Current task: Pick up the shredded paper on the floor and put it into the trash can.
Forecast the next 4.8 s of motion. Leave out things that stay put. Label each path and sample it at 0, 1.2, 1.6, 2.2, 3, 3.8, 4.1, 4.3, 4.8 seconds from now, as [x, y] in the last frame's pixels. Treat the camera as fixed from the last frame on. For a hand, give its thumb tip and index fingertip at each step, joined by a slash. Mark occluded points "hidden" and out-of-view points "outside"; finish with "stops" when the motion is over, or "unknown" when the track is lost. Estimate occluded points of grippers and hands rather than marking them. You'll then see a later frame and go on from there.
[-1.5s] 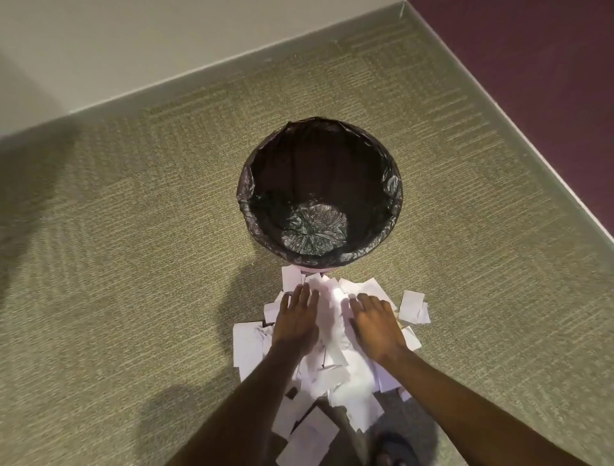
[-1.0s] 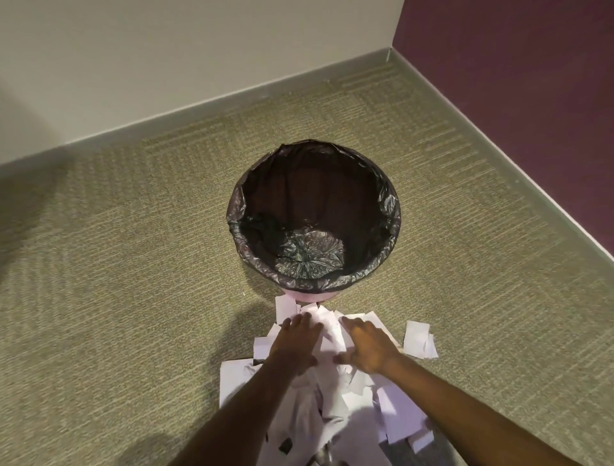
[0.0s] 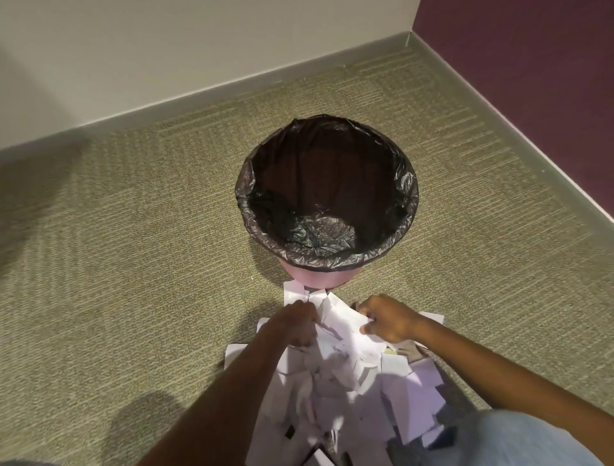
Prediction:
bunch of white paper scraps: [324, 333] [297, 185] [302, 242] [302, 242] [302, 242] hidden hidden hidden hidden
white paper piece: [349, 325] [337, 191] [341, 242] [341, 242] [341, 242] hidden hidden hidden hidden
bunch of white paper scraps: hidden hidden hidden hidden [338, 350] [300, 210] [305, 199] [305, 189] hidden
bunch of white paper scraps: hidden hidden hidden hidden [374, 322] [382, 173] [360, 179] hidden hidden
left hand: [306, 336]/[316, 330] [305, 195]/[287, 163] [300, 285]/[282, 305] [343, 393]/[321, 332] [335, 343]/[332, 339] [294, 211]/[295, 201] [310, 204]/[308, 184] [318, 224]/[309, 169] [338, 229]/[317, 239]
right hand: [360, 329]/[368, 324] [358, 187]/[359, 180] [415, 273]/[415, 277] [362, 352]/[363, 307] [378, 320]/[378, 317] [374, 177]/[374, 172] [358, 179]/[356, 174] [353, 184]/[352, 169] [361, 304]/[378, 313]

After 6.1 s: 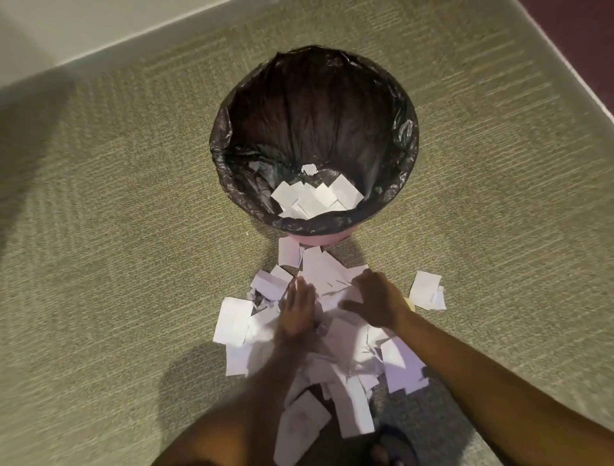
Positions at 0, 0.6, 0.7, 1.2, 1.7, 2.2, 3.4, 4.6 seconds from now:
bunch of white paper scraps: hidden hidden hidden [319, 295] [314, 296] [307, 300] [303, 202] hidden
bunch of white paper scraps: hidden [346, 301] [345, 303] [366, 309] [363, 314] [337, 228] hidden hidden
left hand: [308, 323]/[308, 301] [319, 328]/[309, 285] [311, 317]/[310, 287] [304, 312]/[302, 316] [292, 301]/[287, 314] [282, 305]/[284, 300] [298, 155]/[264, 147] [327, 359]/[327, 338]
right hand: [339, 305]/[360, 290] [347, 305]/[354, 291] [356, 309]/[359, 308] [381, 315]/[382, 317] [378, 308]/[382, 316] [354, 223]/[362, 217] [379, 304]/[370, 307] [398, 343]/[396, 358]

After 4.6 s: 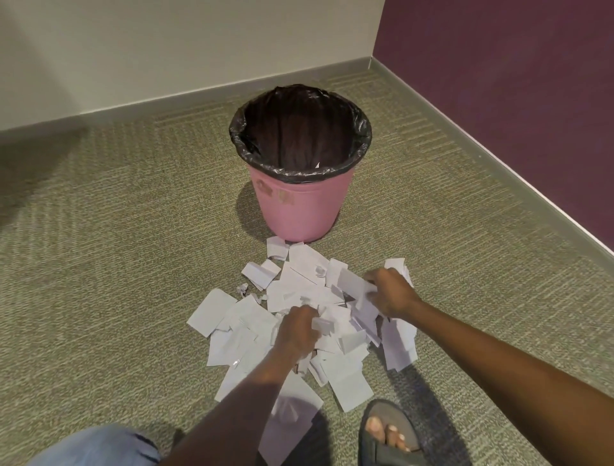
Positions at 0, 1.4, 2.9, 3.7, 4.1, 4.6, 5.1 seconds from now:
bunch of white paper scraps: [324, 329] [284, 110] hidden hidden hidden hidden hidden
bunch of white paper scraps: [353, 285] [337, 110] hidden hidden hidden hidden hidden
bunch of white paper scraps: hidden hidden [347, 341] [347, 341] [342, 334] [320, 298] [271, 122]
yellow and white paper scraps: [378, 290] [378, 290] [378, 290] [368, 298] [365, 294] [353, 242] [337, 103]
left hand: [317, 329]/[315, 313] [284, 113]/[274, 92] [360, 369]/[342, 310] [342, 359]/[340, 317] [334, 340]/[337, 321] [312, 286]/[315, 279] [264, 121]/[259, 112]
right hand: [377, 295]/[377, 299] [353, 124]/[344, 113] [390, 346]/[374, 281] [381, 309]/[365, 286] [378, 301]/[364, 278] [363, 248]/[356, 213] [338, 121]/[350, 81]

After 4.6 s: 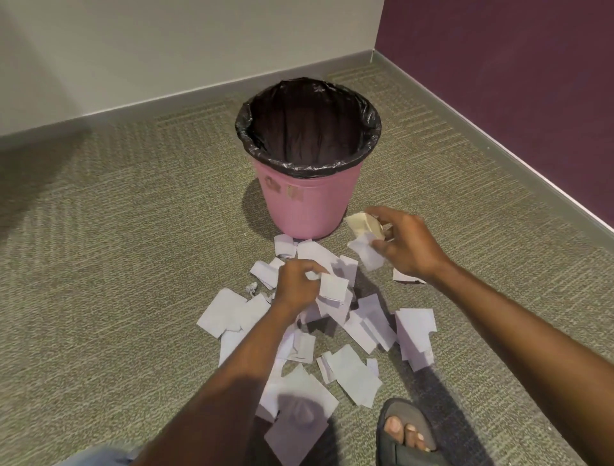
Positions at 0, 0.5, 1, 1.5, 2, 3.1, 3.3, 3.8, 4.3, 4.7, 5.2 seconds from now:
bunch of white paper scraps: [334, 295] [282, 113] hidden hidden hidden hidden hidden hidden hidden hidden hidden
yellow and white paper scraps: [365, 237] [346, 90] hidden hidden hidden hidden hidden hidden hidden hidden hidden
bunch of white paper scraps: hidden [267, 335] [267, 335] [267, 335] [267, 335] [276, 332] [281, 292] [270, 116] [301, 140] hidden hidden
bunch of white paper scraps: hidden hidden hidden [315, 297] [315, 297] [321, 296] [323, 262] [330, 108] [343, 136] hidden hidden
left hand: [324, 283]/[326, 275] [273, 114]/[268, 104] [239, 133]/[240, 136] [275, 334]/[256, 293] [270, 344]/[259, 300] [277, 312]/[270, 309] [273, 274]/[265, 271] [262, 108]/[253, 98] [306, 98]/[286, 108] [239, 159]/[233, 172] [290, 296]/[272, 257]
right hand: [376, 243]/[367, 207] [349, 111]/[361, 69] [323, 111]/[322, 127] [337, 295]/[325, 275] [321, 319]/[307, 274] [337, 288]/[336, 284] [339, 254]/[340, 252] [338, 114]/[345, 111] [337, 101]/[341, 116] [320, 138]/[330, 152] [333, 288]/[328, 253]

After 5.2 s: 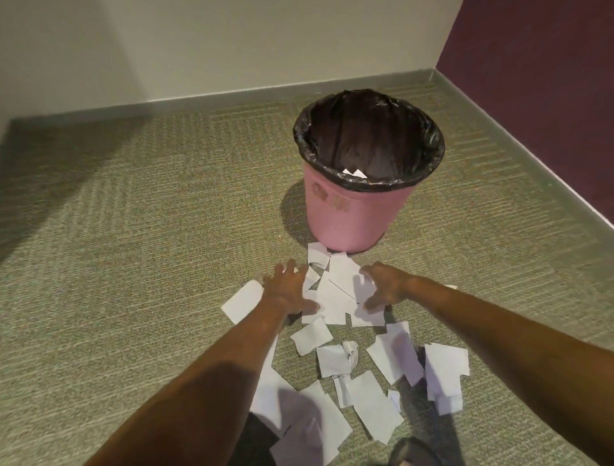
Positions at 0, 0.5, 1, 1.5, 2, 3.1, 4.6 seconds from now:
bunch of white paper scraps: [307, 280] [303, 277] [334, 292] [325, 267] [353, 91] hidden hidden
bunch of white paper scraps: [347, 279] [345, 277] [355, 290] [375, 262] [406, 131] hidden hidden
bunch of crumpled paper scraps: [319, 255] [319, 255] [319, 255] [319, 255] [319, 255] [320, 255] [322, 337]
bunch of white paper scraps: hidden hidden hidden [385, 325] [385, 325] [385, 325] [383, 353]
left hand: [318, 308]/[305, 265] [334, 316]/[318, 274] [331, 299]/[336, 286] [320, 266]/[313, 244] [349, 106]/[340, 76] [322, 284]/[322, 254] [312, 335]/[326, 320]
right hand: [363, 308]/[363, 270] [348, 279]/[351, 255] [350, 288]/[348, 280] [370, 247]/[369, 240] [425, 118]/[430, 106] [381, 342]/[371, 293] [388, 362]/[363, 327]

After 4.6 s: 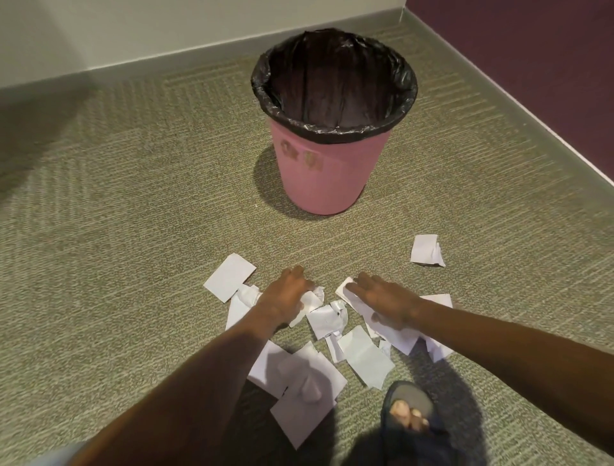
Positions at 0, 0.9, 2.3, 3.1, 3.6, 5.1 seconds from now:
bunch of crumpled paper scraps: [310, 301] [312, 289] [286, 80] hidden hidden hidden
bunch of white paper scraps: [369, 307] [357, 290] [343, 68] hidden hidden hidden
crumpled white paper scraps: [327, 319] [327, 319] [327, 319] [327, 319] [339, 319] [317, 59]
small folded white paper scraps: [427, 250] [427, 250] [427, 250] [427, 250] [412, 255] [347, 83]
left hand: [299, 300]/[312, 283] [304, 285]/[306, 273] [325, 57]/[309, 39] [331, 276]/[314, 266] [333, 327]/[342, 300] [320, 75]/[319, 52]
right hand: [376, 315]/[350, 286] [369, 282]/[360, 280] [362, 41]/[352, 39] [416, 235]/[432, 219] [414, 269]/[408, 259] [358, 86]/[344, 66]

